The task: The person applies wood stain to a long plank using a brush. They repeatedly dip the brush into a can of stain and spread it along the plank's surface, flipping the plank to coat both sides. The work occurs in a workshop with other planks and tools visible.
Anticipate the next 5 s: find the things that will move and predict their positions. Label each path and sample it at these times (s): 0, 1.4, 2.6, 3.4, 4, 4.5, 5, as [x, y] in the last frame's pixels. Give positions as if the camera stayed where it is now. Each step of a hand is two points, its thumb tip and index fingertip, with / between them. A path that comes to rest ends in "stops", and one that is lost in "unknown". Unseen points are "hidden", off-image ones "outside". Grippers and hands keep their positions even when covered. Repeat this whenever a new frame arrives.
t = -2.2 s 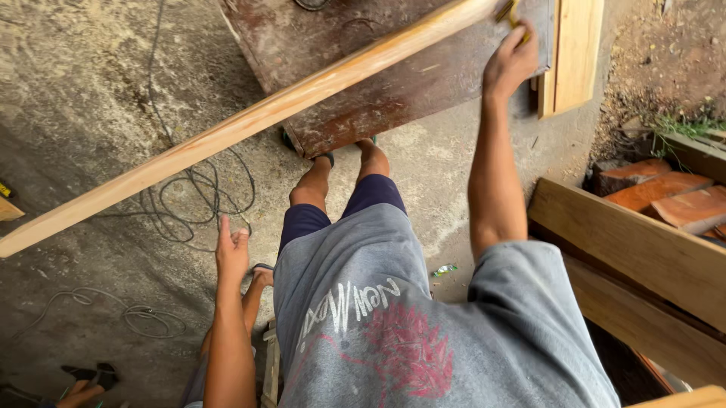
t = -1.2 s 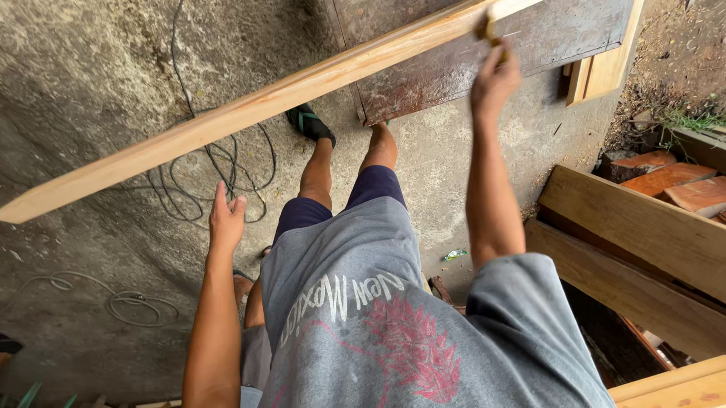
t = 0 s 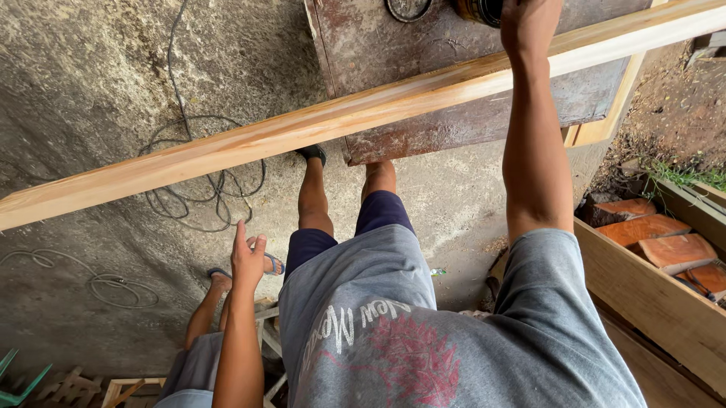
small yellow paintbrush: hidden [360, 155] [454, 116] outside [547, 35] [446, 1] [482, 2]
left hand: [263, 237]/[240, 220] [265, 233]/[241, 215] [264, 232]/[243, 214] [367, 160]/[342, 132] [327, 152]/[304, 123] [255, 270]/[228, 260] [259, 257]/[236, 242]

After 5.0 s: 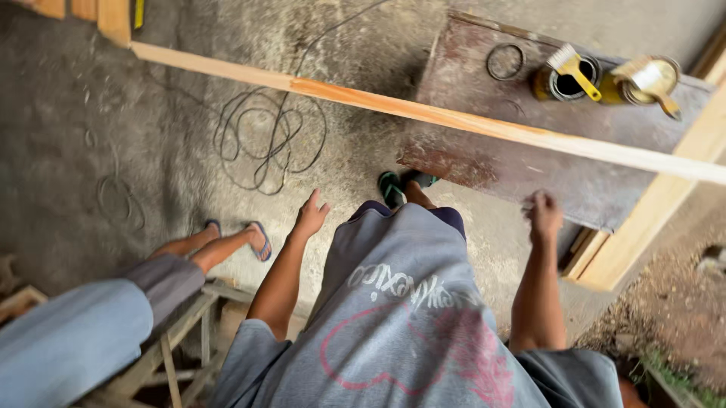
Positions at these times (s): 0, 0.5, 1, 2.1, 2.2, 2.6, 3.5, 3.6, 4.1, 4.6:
small yellow paintbrush: [575, 71] [575, 71] [575, 71] [704, 94] [714, 94] outside [659, 61] stops
wide wooden-handled paintbrush: [651, 84] [651, 84] [651, 84] [651, 84] [651, 84] [651, 84] [651, 84] [688, 91] outside outside
dark round can lid: [505, 61] [505, 61] [505, 61] [562, 64] [603, 59] [628, 84] [657, 67] stops
gold can lid with white underside: [651, 78] [651, 78] [651, 78] [651, 78] [651, 78] [651, 78] [651, 78] [651, 78] [684, 67] [685, 76]
left hand: [332, 203]/[318, 185] [454, 189]/[452, 184] [518, 137]/[513, 126] [574, 75]/[573, 71] [614, 80]/[614, 78] [623, 101]/[631, 94] [662, 119]/[680, 91] [684, 115]/[701, 87] [721, 83]/[714, 36] [724, 91]/[712, 55]
right hand: [539, 189]/[536, 189] [641, 272]/[651, 270] [672, 133]/[674, 130] [718, 131]/[711, 137] [725, 134]/[718, 140] outside outside outside outside outside

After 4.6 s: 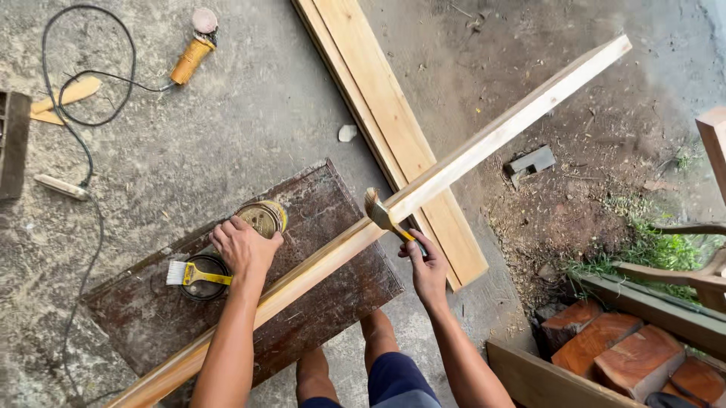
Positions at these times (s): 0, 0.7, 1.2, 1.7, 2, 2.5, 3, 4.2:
wide wooden-handled paintbrush: [388, 220] [390, 230] [402, 226] [351, 228] [271, 205] [279, 184] [291, 186] [299, 227]
gold can lid with white underside: [259, 222] [227, 248] [309, 232] [289, 208] stops
left hand: [279, 233]/[235, 221] [218, 258]/[216, 255] [284, 244]/[285, 242] [254, 378]/[242, 366] outside outside outside outside
right hand: [410, 244]/[409, 232] [415, 259]/[413, 247] [422, 255]/[418, 242] [348, 233]/[350, 226] [233, 227]/[240, 221] [230, 217]/[238, 211] [245, 196]/[261, 204] [327, 235]/[313, 233]

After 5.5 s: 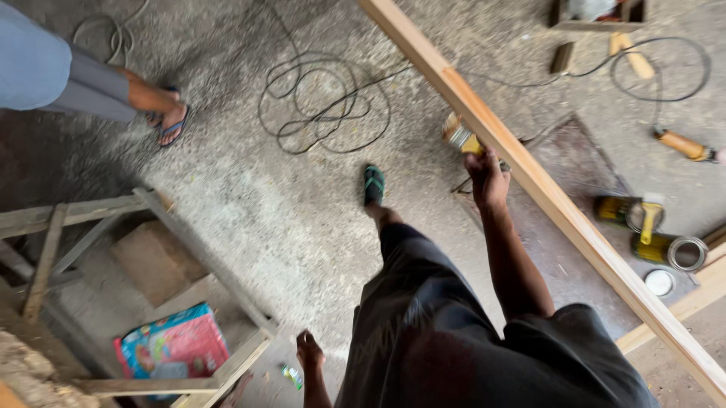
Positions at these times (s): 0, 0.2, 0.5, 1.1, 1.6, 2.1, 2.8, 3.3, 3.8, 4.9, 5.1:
wide wooden-handled paintbrush: [468, 142] [446, 119] [414, 100] [426, 124] [438, 143] [446, 139] [448, 139] [456, 149] [480, 181] [474, 149] [436, 108]
long narrow wooden plank: [544, 189] [544, 189] [544, 189] [544, 189] [544, 189] [414, 107] [417, 111] [420, 111] [420, 108] [431, 114] [433, 113]
left hand: [311, 320]/[306, 319] [279, 290]/[272, 291] [246, 227]/[254, 239] [219, 74]/[199, 60] [315, 10]/outside [325, 23]/outside [331, 13]/outside [339, 26]/outside [343, 30]/outside [347, 25]/outside [348, 24]/outside
right hand: [494, 151]/[490, 154] [467, 128]/[462, 132] [438, 110]/[435, 108] [434, 133]/[438, 130] [425, 145]/[430, 145] [439, 141]/[443, 142] [453, 151]/[452, 151] [454, 157]/[453, 157] [477, 186]/[474, 187] [471, 152]/[472, 153] [437, 124]/[442, 124]

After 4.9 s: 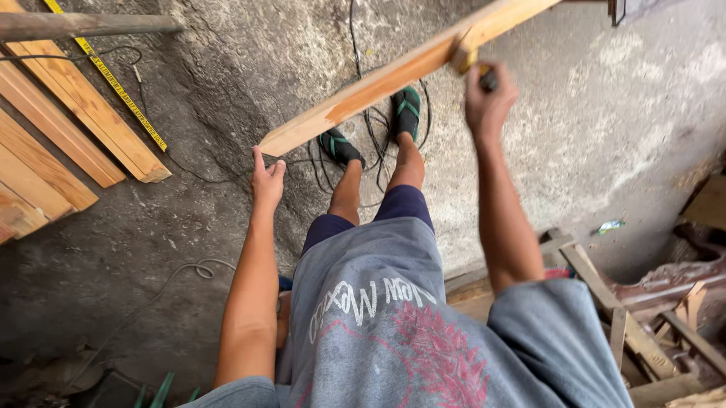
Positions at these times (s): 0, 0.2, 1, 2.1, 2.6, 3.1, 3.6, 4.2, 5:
wide wooden-handled paintbrush: [468, 61] [386, 116] [441, 116] [245, 175] [269, 160] [340, 133] [282, 163] [286, 157] [411, 97]
long narrow wooden plank: [403, 71] [389, 76] [369, 134] [301, 143] [296, 125] [288, 133] [286, 134] [272, 132] [268, 131]
left hand: [281, 162]/[251, 147] [279, 163]/[250, 147] [278, 165]/[264, 147] [274, 164]/[261, 133] [270, 161]/[257, 132] [265, 162]/[254, 134] [268, 163]/[258, 134] [261, 163]/[251, 133] [258, 162]/[249, 133]
right hand: [471, 69]/[474, 66] [405, 121]/[408, 115] [442, 123]/[442, 119] [270, 188]/[262, 178] [302, 173]/[292, 163] [338, 145]/[341, 136] [286, 176]/[278, 168] [300, 163]/[305, 156] [409, 108]/[409, 104]

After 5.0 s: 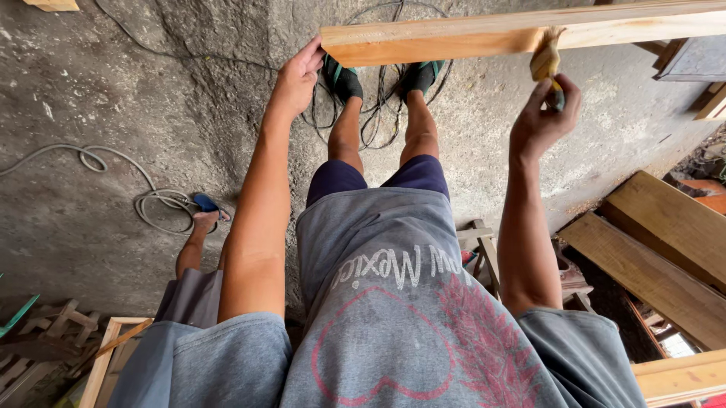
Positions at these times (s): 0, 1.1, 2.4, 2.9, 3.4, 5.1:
wide wooden-handled paintbrush: [548, 65] [667, 13] [689, 200] outside outside hidden
long narrow wooden plank: [516, 33] outside outside outside outside outside
left hand: [314, 73]/[318, 33] [326, 112]/[317, 81] outside outside outside outside
right hand: [540, 75]/[541, 71] [670, 14]/[667, 18] [700, 203]/[691, 204] outside outside unknown

